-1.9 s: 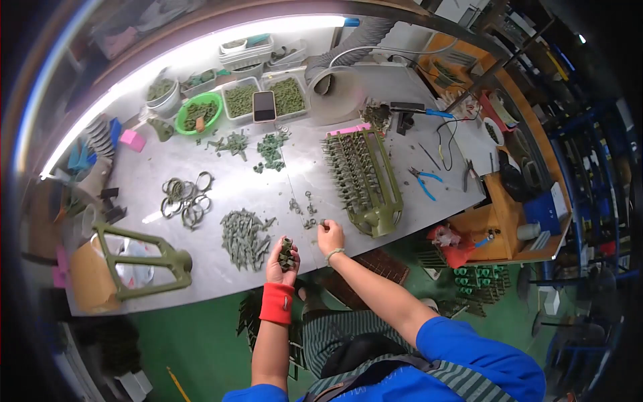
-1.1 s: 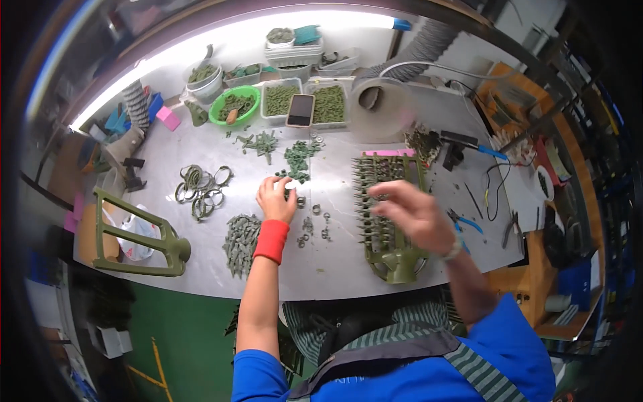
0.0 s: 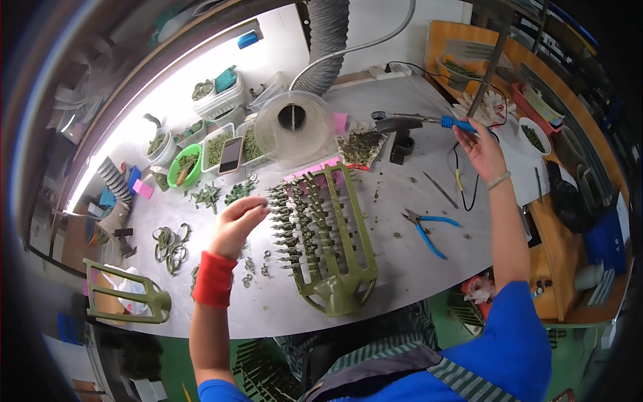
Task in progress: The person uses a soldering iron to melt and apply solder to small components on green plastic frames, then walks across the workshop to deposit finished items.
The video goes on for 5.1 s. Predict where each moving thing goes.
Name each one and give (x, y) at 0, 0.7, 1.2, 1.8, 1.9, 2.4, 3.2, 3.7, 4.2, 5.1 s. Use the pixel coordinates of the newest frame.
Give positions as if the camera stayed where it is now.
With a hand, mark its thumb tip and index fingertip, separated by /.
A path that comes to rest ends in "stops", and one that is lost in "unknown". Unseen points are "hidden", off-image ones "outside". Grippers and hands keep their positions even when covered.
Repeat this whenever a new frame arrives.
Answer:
blue-handled soldering iron: (427, 120) (431, 181) (417, 187) (398, 191) (394, 190) (397, 188) (406, 202) (402, 200) (396, 194) (411, 212)
green wax ring: (266, 205) (327, 170) (325, 167) (326, 173) stops
green wax ring: hidden hidden hidden hidden hidden hidden (228, 233) (327, 185) stops
left hand: (259, 210)/(264, 202) (325, 178)/(330, 168) (324, 171)/(329, 163) (323, 178)/(327, 168) (323, 179)/(327, 168) (325, 180)/(329, 170) (232, 233)/(228, 230) (329, 194)/(334, 180) (327, 192)/(332, 182) (218, 238)/(213, 240)
right hand: (473, 121)/(464, 121) (481, 189)/(470, 187) (468, 192)/(455, 192) (441, 190)/(431, 192) (437, 189)/(426, 191) (440, 187)/(429, 191) (466, 197)/(455, 200) (450, 194)/(439, 197) (437, 191)/(427, 193) (470, 200)/(460, 204)

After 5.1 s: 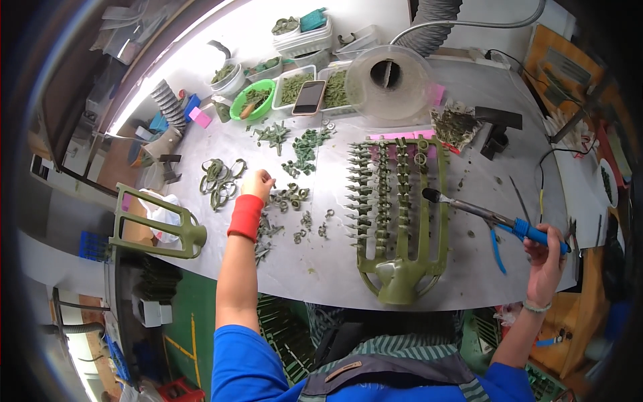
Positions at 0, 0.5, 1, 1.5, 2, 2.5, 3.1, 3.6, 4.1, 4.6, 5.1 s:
blue-handled soldering iron: (499, 219) (501, 223) (493, 211) (500, 223) (500, 231) (503, 234) (504, 233) (499, 229) (491, 221) (501, 239) (500, 240)
green wax ring: (272, 184) (331, 169) (427, 180) (426, 176) stops
green wax ring: hidden hidden hidden hidden hidden hidden (288, 171) (422, 197) (424, 193) stops
left hand: (277, 182)/(270, 182) (329, 177)/(335, 160) (417, 182)/(424, 173) (418, 176)/(424, 164) (289, 166)/(281, 167) (304, 166)/(291, 177) (291, 164)/(293, 162) (413, 200)/(424, 189) (411, 196)/(422, 186) (299, 183)/(297, 171) (407, 216)/(419, 204)
right hand: (554, 230)/(543, 229) (554, 235)/(542, 233) (534, 220)/(523, 218) (549, 231)/(538, 229) (554, 240)/(542, 239) (558, 245)/(546, 244) (558, 244)/(546, 243) (547, 239)/(535, 236) (533, 229)/(522, 227) (555, 247)/(545, 246) (549, 247)/(537, 246)

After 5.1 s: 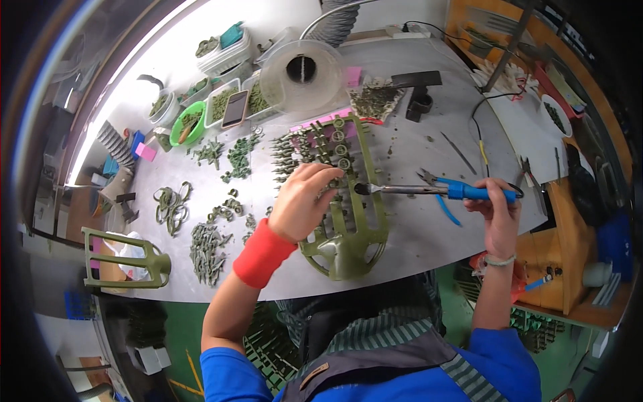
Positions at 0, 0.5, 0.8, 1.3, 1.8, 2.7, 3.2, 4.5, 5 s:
blue-handled soldering iron: (437, 190) (428, 187) (449, 198) (460, 194) (466, 174) (429, 138) (452, 155) (446, 155) (436, 146)
green wax ring: (337, 182) (348, 183) stops
green wax ring: hidden hidden hidden (227, 209) (231, 183) (362, 118) stops
left hand: (333, 191)/(341, 176) (341, 188)/(352, 176) (318, 163)/(317, 153) (233, 211)/(226, 206) (231, 187)/(231, 177) (356, 126)/(360, 116) (274, 105)/(270, 102) (352, 143)/(362, 128) (356, 139)/(363, 128)
right hand: (494, 182)/(481, 185) (477, 179)/(465, 180) (508, 187)/(499, 190) (521, 187)/(511, 191) (524, 175)/(513, 175) (474, 139)/(461, 141) (506, 158)/(495, 158) (499, 154)/(486, 155) (481, 146)/(469, 147)

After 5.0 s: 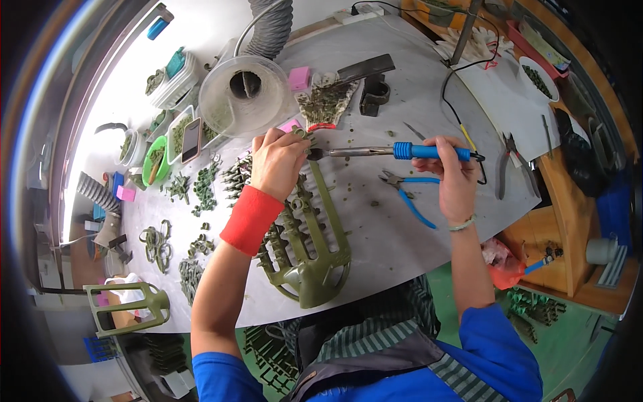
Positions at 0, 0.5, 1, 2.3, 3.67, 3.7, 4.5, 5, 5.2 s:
blue-handled soldering iron: (388, 151) (415, 161) (416, 171) (416, 173) (431, 183) (429, 184) (419, 191) (405, 190) (428, 189)
green wax ring: hidden hidden (194, 207) (304, 165) stops
green wax ring: hidden hidden hidden hidden hidden hidden (298, 207) (321, 198) (319, 198)
left hand: (303, 156)/(308, 142) (233, 140)/(233, 133) (199, 208)/(194, 205) (201, 230)/(195, 225) (233, 189)/(231, 182) (209, 193)/(208, 189) (297, 215)/(304, 199) (319, 202)/(323, 188) (319, 204)/(322, 188)
right hand: (442, 141)/(429, 143) (480, 150)/(468, 153) (484, 160)/(471, 162) (486, 158)/(473, 163) (497, 165)/(485, 168) (499, 165)/(487, 169) (488, 173)/(474, 175) (461, 171)/(449, 175) (495, 172)/(483, 174)

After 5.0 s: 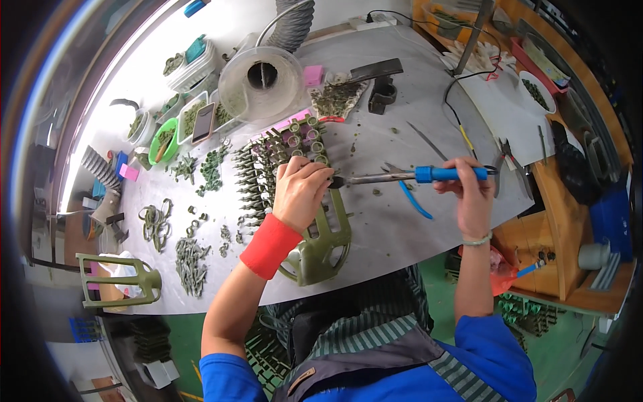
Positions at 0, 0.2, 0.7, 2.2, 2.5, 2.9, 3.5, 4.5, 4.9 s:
blue-handled soldering iron: (409, 176) (429, 179) (447, 184) (456, 177) (446, 187) (414, 205) (376, 212) (394, 217) (376, 215)
small grey-green wax piece: hidden hidden hidden hidden (238, 221) (267, 217) (300, 221) hidden hidden
small grey-green wax piece: hidden hidden hidden hidden hidden hidden hidden (279, 232) (302, 228)
left hand: (327, 184)/(332, 171) (327, 186)/(332, 170) (197, 227)/(195, 225) (247, 216)/(241, 208) (239, 222)/(234, 217) (262, 223)/(264, 214) (295, 221)/(297, 214) (272, 238)/(275, 230) (297, 227)/(299, 221)
right hand: (461, 161)/(450, 165) (492, 165)/(481, 167) (514, 169)/(503, 174) (523, 172)/(512, 172) (514, 176)/(501, 182) (485, 189)/(473, 192) (436, 191)/(426, 195) (460, 193)/(450, 197) (434, 193)/(423, 194)

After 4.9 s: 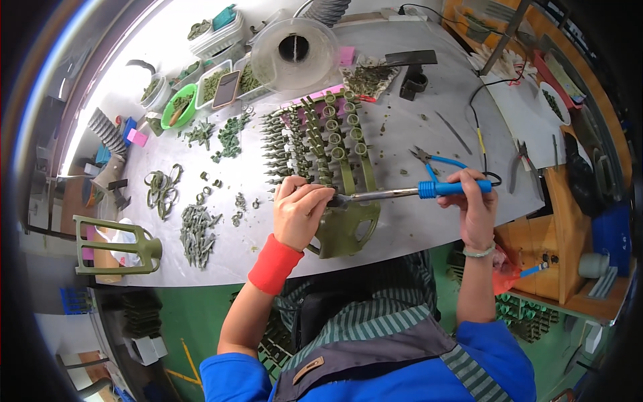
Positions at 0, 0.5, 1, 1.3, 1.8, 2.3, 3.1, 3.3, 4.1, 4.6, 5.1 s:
blue-handled soldering iron: (411, 192) (438, 204) (448, 196) (443, 183) (427, 173) (445, 192) (455, 178) (447, 172) (461, 194) (449, 192) (429, 185)
green wax ring: hidden hidden (238, 169) (335, 172) (350, 169) (344, 167) stops
small grey-green wax piece: hidden hidden hidden hidden hidden hidden hidden hidden (261, 198) (299, 181) (352, 183)
left hand: (326, 197)/(331, 191) (220, 180)/(221, 170) (242, 176)/(243, 165) (330, 182)/(338, 167) (341, 176)/(350, 162) (218, 171)/(213, 167) (362, 172)/(372, 159) (362, 172)/(373, 160) (260, 197)/(255, 199) (292, 187)/(295, 177) (345, 183)/(350, 178)
right hand: (468, 176)/(457, 177) (503, 184)/(493, 189) (513, 183)/(501, 186) (504, 175)/(492, 177) (480, 165)/(468, 167) (510, 175)/(500, 183) (512, 175)/(501, 175) (499, 168)/(488, 169) (526, 182)/(515, 189) (514, 182)/(502, 184) (487, 177)/(475, 179)

